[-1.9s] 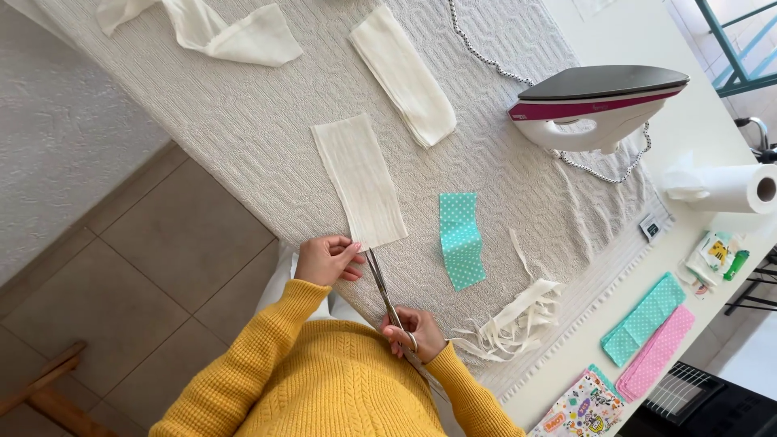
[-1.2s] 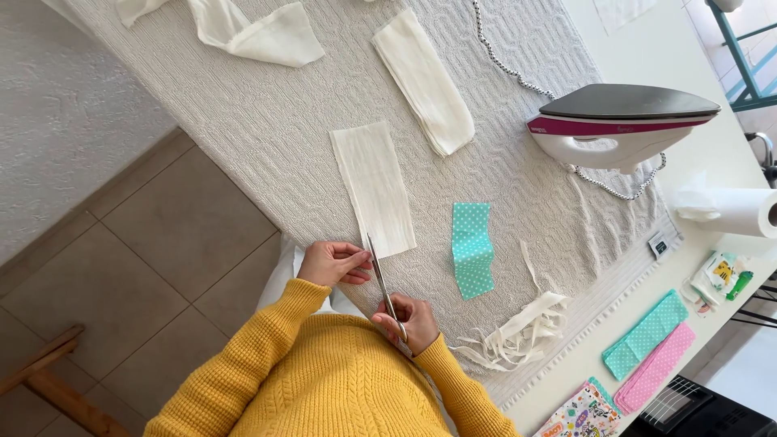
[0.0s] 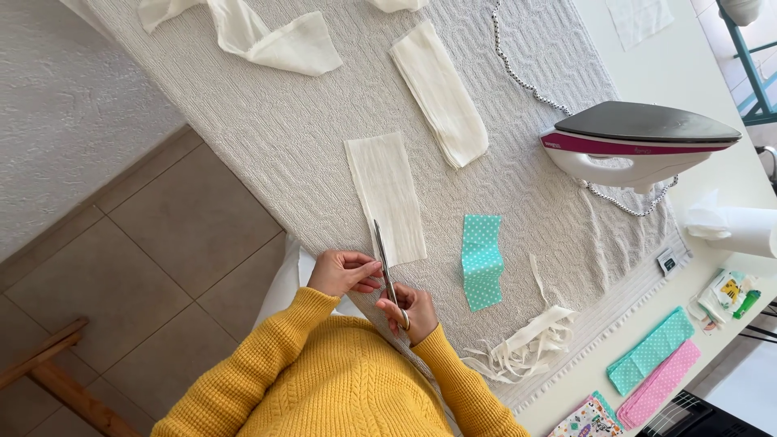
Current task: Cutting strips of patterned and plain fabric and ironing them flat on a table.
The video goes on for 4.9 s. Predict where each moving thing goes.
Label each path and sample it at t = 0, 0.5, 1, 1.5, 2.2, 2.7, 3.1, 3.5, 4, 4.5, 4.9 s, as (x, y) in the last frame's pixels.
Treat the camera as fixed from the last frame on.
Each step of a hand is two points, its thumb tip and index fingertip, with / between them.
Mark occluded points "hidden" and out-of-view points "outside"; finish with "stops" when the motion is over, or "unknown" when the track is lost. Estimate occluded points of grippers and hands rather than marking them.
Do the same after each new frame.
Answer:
metal scissors: (388, 279) (387, 264) (387, 263) (388, 241) (381, 220) (379, 204) (377, 199) (379, 192) (551, 307) (526, 259) (510, 256)
cream fabric rectangle: (386, 200) (387, 198) (387, 198) (390, 195) (391, 190) (393, 186) (393, 186) (393, 186) (391, 204) (396, 216) (389, 210)
thin cream fabric offcut: (376, 257) (377, 252) (374, 235) (374, 225) (373, 215) (374, 213) (372, 211) (369, 208) (502, 364) hidden hidden
left hand: (378, 264)/(381, 264) (375, 260)/(379, 255) (366, 208)/(369, 211) (368, 208)/(372, 211) (369, 208)/(372, 210) (370, 209)/(370, 209) (370, 210)/(371, 209) (369, 214)/(370, 214) (482, 388)/(481, 385) (394, 164)/(391, 133) (397, 165)/(395, 156)
right hand: (375, 303)/(383, 309) (374, 287)/(383, 293) (374, 287)/(384, 292) (375, 263)/(384, 269) (370, 246)/(380, 253) (369, 228)/(382, 238) (366, 223)/(379, 232) (369, 215)/(382, 224) (517, 316)/(522, 319) (519, 291)/(536, 267) (392, 193)/(441, 157)

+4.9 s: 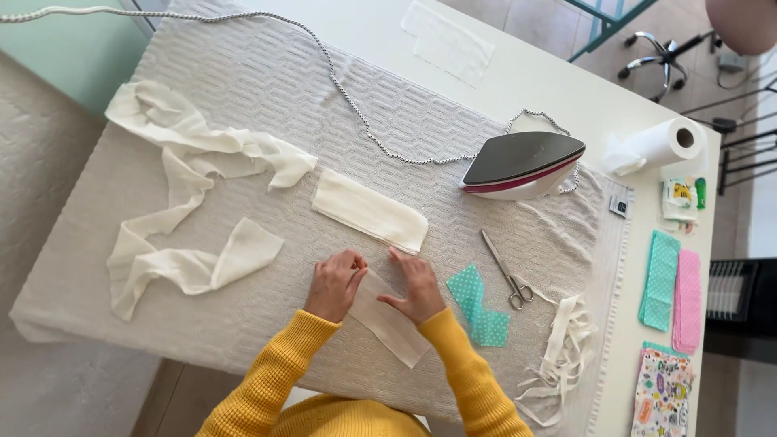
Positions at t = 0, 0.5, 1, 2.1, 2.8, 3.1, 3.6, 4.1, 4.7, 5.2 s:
cream fabric rectangle: (382, 313) (356, 302) (363, 210) stops
long cream fabric strip: (182, 194) (182, 194) (182, 194) (232, 220) (243, 209) (243, 218) (247, 240) (265, 253) (277, 245) (273, 257)
white and magenta iron: (522, 166) (522, 166) (522, 166) (522, 166) (522, 166) (522, 166) (522, 166) (522, 166) (519, 168) (386, 342)
left hand: (366, 272)/(360, 266) (342, 265)/(339, 257) (326, 187)/(318, 166) (299, 293)/(297, 290) (275, 259)/(292, 255) (257, 311)/(275, 303) (290, 325)/(264, 308) (280, 325)/(261, 314) (287, 311)/(275, 316) (284, 309)/(272, 315)
right hand: (376, 299)/(393, 250) (360, 297)/(369, 272) (395, 230)/(410, 213) (416, 356)/(418, 346) (448, 318)/(448, 313) (428, 356)/(422, 346) (430, 357)/(428, 350) (448, 363)/(441, 359) (529, 178)/(539, 164) (407, 339)/(407, 326)

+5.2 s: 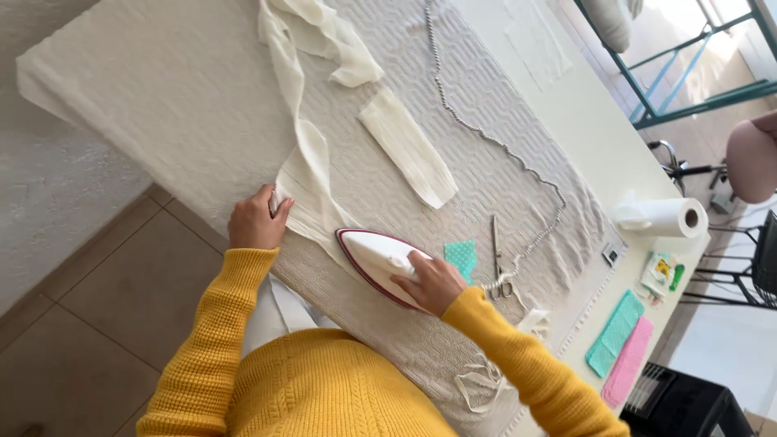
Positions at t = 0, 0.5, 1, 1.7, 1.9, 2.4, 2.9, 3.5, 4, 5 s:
long cream fabric strip: (310, 146) (309, 141) (309, 138) (311, 138) (313, 141) (332, 130) stops
white and magenta iron: (388, 266) (378, 243) (346, 251) (376, 263) (394, 262) (414, 296) (560, 153) (550, 156) (600, 185) (600, 185)
teal polka dot fabric piece: (460, 259) (460, 259) (460, 259) (460, 259) (460, 259) (460, 259) (460, 259) (460, 259) (464, 292) (465, 290)
left hand: (292, 202)/(277, 203) (287, 200)/(273, 193) (284, 194)/(268, 185) (282, 194)/(267, 184) (282, 195)/(268, 186) (286, 201)/(272, 184) (394, 300)/(413, 267) (390, 297)/(411, 278) (431, 267)/(467, 254) (451, 280)/(461, 264)
right hand: (398, 281)/(403, 271) (380, 250)/(395, 251) (349, 265)/(369, 255) (374, 278)/(393, 279) (388, 275)/(405, 276) (427, 315)/(410, 303) (543, 176)/(558, 164) (516, 175)/(530, 167) (499, 292)/(521, 283) (477, 298)/(469, 271)

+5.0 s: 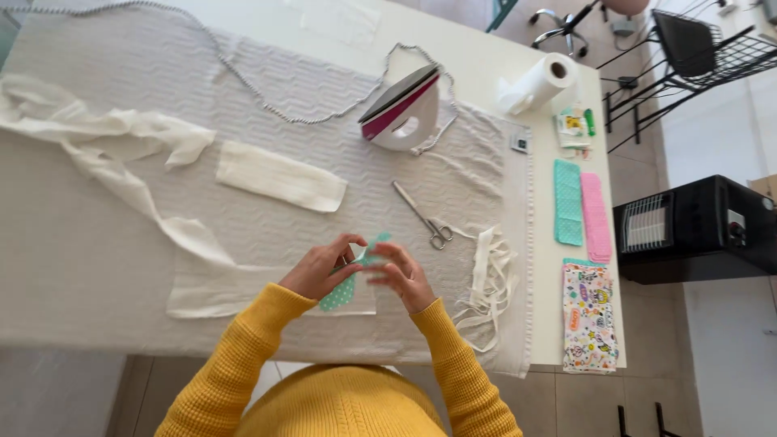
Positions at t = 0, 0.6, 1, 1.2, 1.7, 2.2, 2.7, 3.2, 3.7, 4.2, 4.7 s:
metal scissors: (425, 218) (425, 218) (425, 218) (425, 218) (425, 218) (425, 214) (431, 207) (314, 319) (539, 269) (499, 323) (272, 393)
teal polka dot fabric piece: (352, 274) (333, 293) (325, 288) (322, 289) (323, 290) (324, 296) stops
left hand: (359, 266)/(359, 246) (307, 293)/(304, 270) (283, 292)/(264, 262) (278, 293)/(259, 262) (276, 293)/(257, 267) (287, 295)/(272, 269) (320, 320)/(309, 281) (243, 336)/(256, 315) (255, 327)/(264, 312) (254, 327)/(259, 320) (252, 327)/(257, 319)
right hand: (389, 265)/(380, 243) (375, 296)/(374, 292) (377, 291)/(382, 292) (375, 294)/(381, 295) (374, 291)/(389, 289) (429, 238)/(439, 234) (440, 228)/(451, 217) (329, 359)/(322, 331) (519, 281)/(529, 276) (490, 324)/(539, 314) (265, 431)/(275, 432)

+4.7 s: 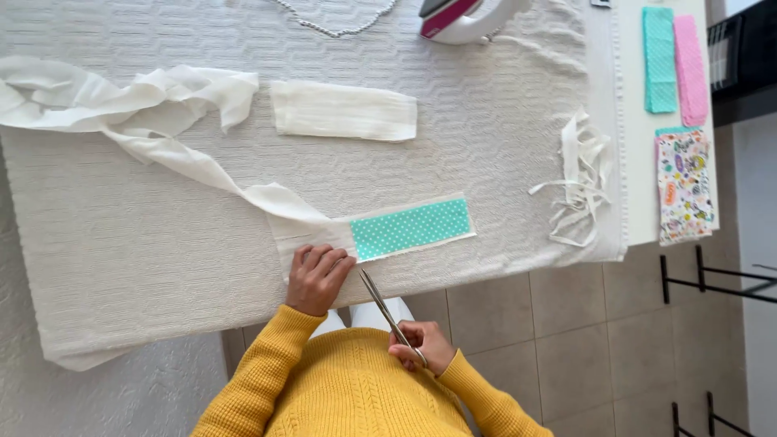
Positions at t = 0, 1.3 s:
metal scissors: (392, 323) (370, 294)
right hand: (388, 351)/(393, 349) (358, 310)/(367, 316)

